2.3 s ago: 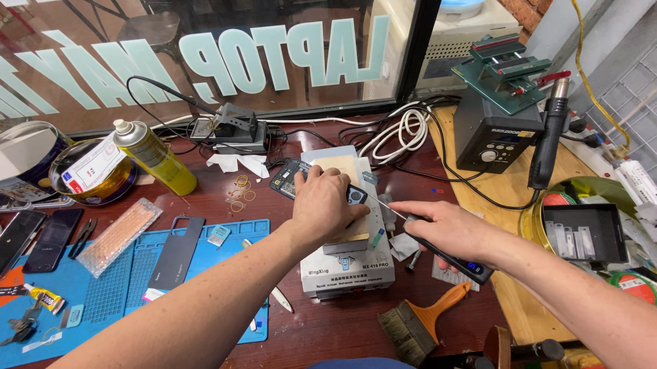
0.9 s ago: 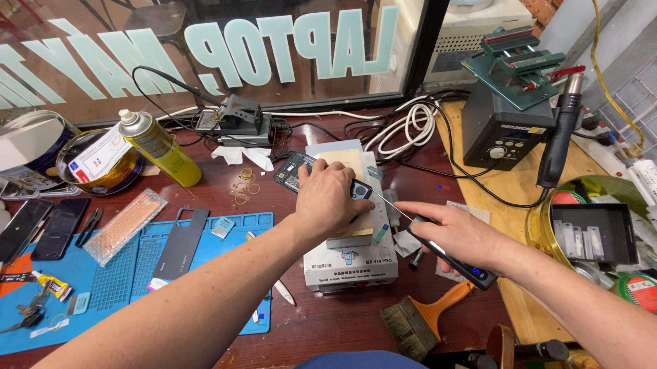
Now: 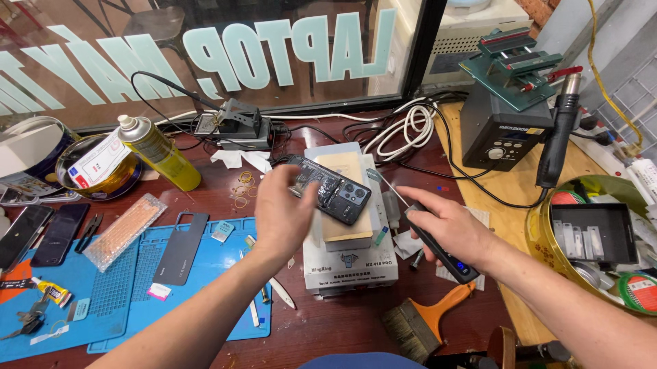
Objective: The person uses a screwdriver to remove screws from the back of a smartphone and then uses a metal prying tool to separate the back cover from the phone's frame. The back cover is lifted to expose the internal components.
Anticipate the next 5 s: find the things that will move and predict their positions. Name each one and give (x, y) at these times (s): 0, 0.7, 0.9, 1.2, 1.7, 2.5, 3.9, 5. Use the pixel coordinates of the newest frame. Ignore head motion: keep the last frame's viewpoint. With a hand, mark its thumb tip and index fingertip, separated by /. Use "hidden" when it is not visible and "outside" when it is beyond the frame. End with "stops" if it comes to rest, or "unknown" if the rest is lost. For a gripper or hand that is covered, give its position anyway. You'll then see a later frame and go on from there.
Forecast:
black smartphone with exposed internals: (327, 190) (325, 185) (324, 185) (306, 185) (335, 208) (341, 209) stops
black electric screwdriver with thin metal tip: (435, 242) (393, 231) (393, 231) (401, 231) (414, 246) (415, 251) (420, 216) (417, 243)
left hand: (316, 186)/(297, 174) (293, 177)/(298, 187) (291, 173)/(297, 182) (280, 161)/(290, 171) (313, 184)/(309, 189) (356, 214)/(355, 196) (315, 179)/(320, 179) (357, 215)/(356, 193)
right hand: (405, 214)/(396, 190) (372, 224)/(381, 191) (373, 225)/(380, 191) (379, 223)/(386, 193) (383, 221)/(380, 192) (381, 229)/(373, 203) (380, 209)/(356, 183) (384, 220)/(371, 196)

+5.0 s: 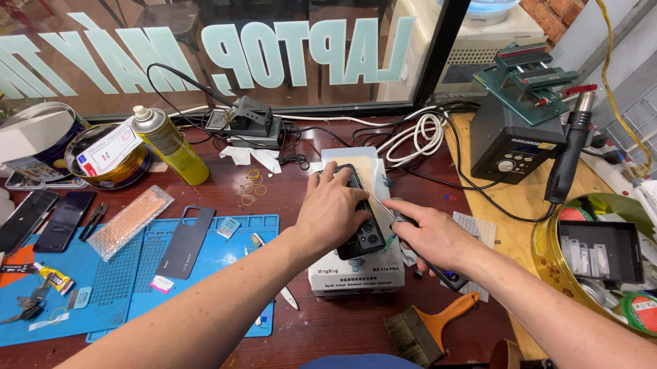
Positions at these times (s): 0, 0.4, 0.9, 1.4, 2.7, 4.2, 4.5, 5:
black electric screwdriver with thin metal tip: (426, 250) (420, 249) (416, 248) (411, 244) (409, 211) (413, 217) (421, 224) (413, 228)
right hand: (394, 226)/(382, 201) (389, 227)/(378, 204) (386, 223)/(377, 199) (382, 217)/(374, 194) (382, 199)/(363, 178) (384, 201)/(369, 179) stops

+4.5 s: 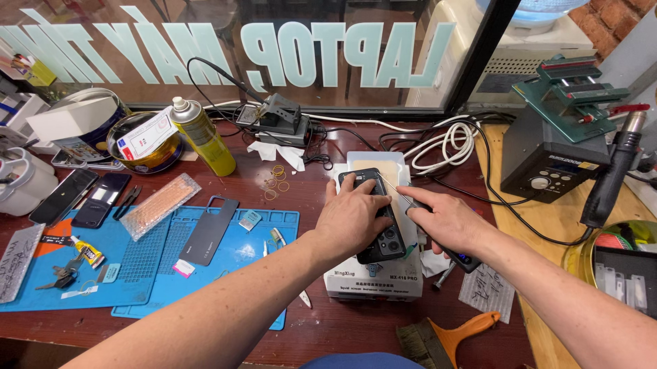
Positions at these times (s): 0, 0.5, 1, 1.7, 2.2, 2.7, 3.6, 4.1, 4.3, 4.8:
black electric screwdriver with thin metal tip: (441, 235) (434, 238) (429, 242) (449, 237) (427, 224) (449, 240) (387, 218) (404, 212) (409, 228) (412, 224)
left hand: (387, 225)/(387, 201) (388, 225)/(387, 200) (387, 225)/(387, 201) (360, 188)/(378, 177) (321, 168)/(331, 166) (267, 160)/(265, 161) (288, 168)/(300, 164) (310, 165)/(323, 157) (280, 154)/(279, 154) (310, 184)/(322, 179)
right hand: (410, 213)/(398, 188) (405, 212)/(394, 188) (402, 213)/(396, 190) (413, 220)/(393, 187) (387, 209)/(367, 177) (409, 216)/(401, 187) (344, 207)/(329, 181) (366, 201)/(353, 173) (374, 216)/(357, 177) (370, 219)/(357, 187)

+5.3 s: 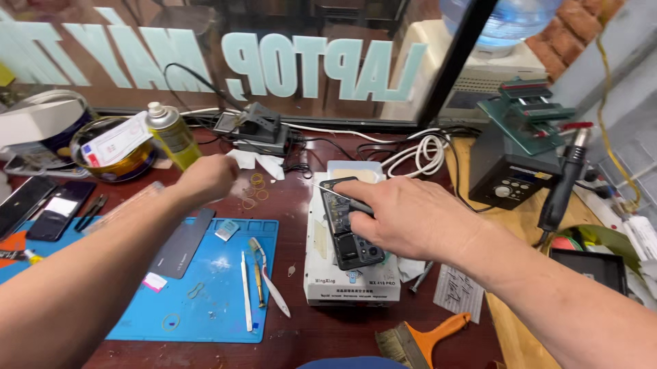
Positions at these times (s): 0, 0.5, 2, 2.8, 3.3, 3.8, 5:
black smartphone with exposed internals: (351, 223) (351, 223) (362, 235) (328, 222) (327, 215) (339, 235) (351, 238)
black electric screwdriver with thin metal tip: (392, 225) (416, 223) (404, 256) (391, 269) (407, 276) (425, 277) (411, 254)
left hand: (247, 174)/(246, 179) (300, 195)/(300, 209) (349, 220)/(344, 224) (338, 210)/(334, 209) (326, 199)/(327, 199) (336, 215)/(338, 208) (376, 236)/(343, 211)
right hand: (368, 219)/(349, 191) (388, 210)/(390, 193) (380, 248)/(385, 213) (366, 255)/(383, 209) (382, 255)/(391, 224) (401, 245)/(398, 218) (392, 234)/(377, 210)

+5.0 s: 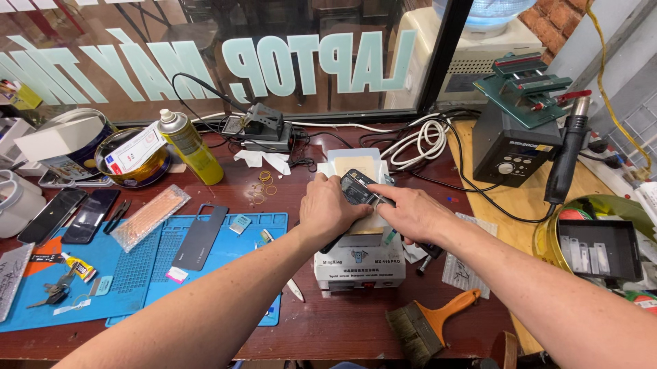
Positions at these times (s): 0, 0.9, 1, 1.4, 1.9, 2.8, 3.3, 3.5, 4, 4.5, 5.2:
black electric screwdriver with thin metal tip: (406, 225) (404, 227) (404, 228) (403, 227) (411, 230) (404, 236) (405, 237) (403, 237) (418, 248) (426, 249) (417, 240)
left hand: (371, 212)/(338, 193) (371, 214)/(339, 193) (371, 214)/(339, 193) (370, 214)/(339, 192) (371, 214)/(340, 193) (370, 215)/(340, 193) (370, 215)/(339, 192) (370, 215)/(339, 191) (370, 215)/(339, 192) (368, 214)/(335, 193) (339, 188)/(341, 188)
right hand: (384, 207)/(370, 188) (383, 209)/(372, 188) (382, 209)/(372, 189) (383, 209)/(371, 188) (383, 208)/(375, 188) (385, 214)/(374, 192) (385, 216)/(376, 194) (384, 215)/(374, 193) (390, 221)/(384, 198) (395, 223)/(390, 201) (392, 226)/(374, 200)

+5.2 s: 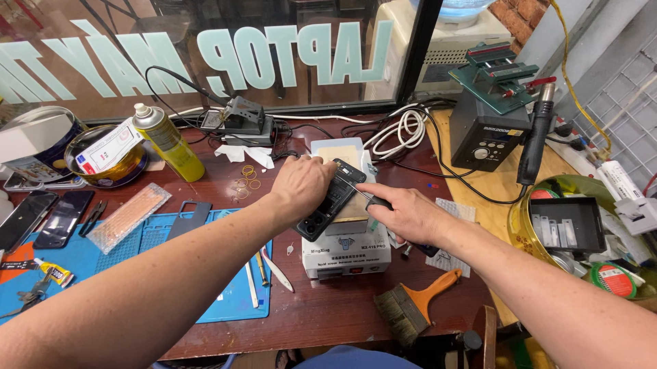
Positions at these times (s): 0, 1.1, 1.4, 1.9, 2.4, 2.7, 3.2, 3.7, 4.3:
black smartphone with exposed internals: (330, 200) (321, 196) (322, 198) (320, 191) (310, 179) (331, 191) (324, 188) (325, 185) (321, 184)
black electric screwdriver with thin metal tip: (401, 223) (404, 211) (394, 209) (381, 215) (406, 217) (415, 220) (374, 218) (366, 213) (354, 219)
left hand: (323, 177)/(326, 176) (198, 165)/(204, 184) (281, 207)/(283, 224) (293, 206)/(301, 208) (274, 170)/(281, 176) (302, 169)/(308, 176) (325, 196)/(318, 181) (334, 211)/(318, 199) (329, 207)/(316, 198)
right hand: (377, 211)/(359, 187) (376, 190)/(373, 169) (363, 202)/(379, 168) (352, 206)/(372, 171) (383, 184)/(389, 170) (386, 192)/(388, 174) (344, 193)/(338, 173) (340, 198)/(335, 179) (332, 199)/(331, 180)

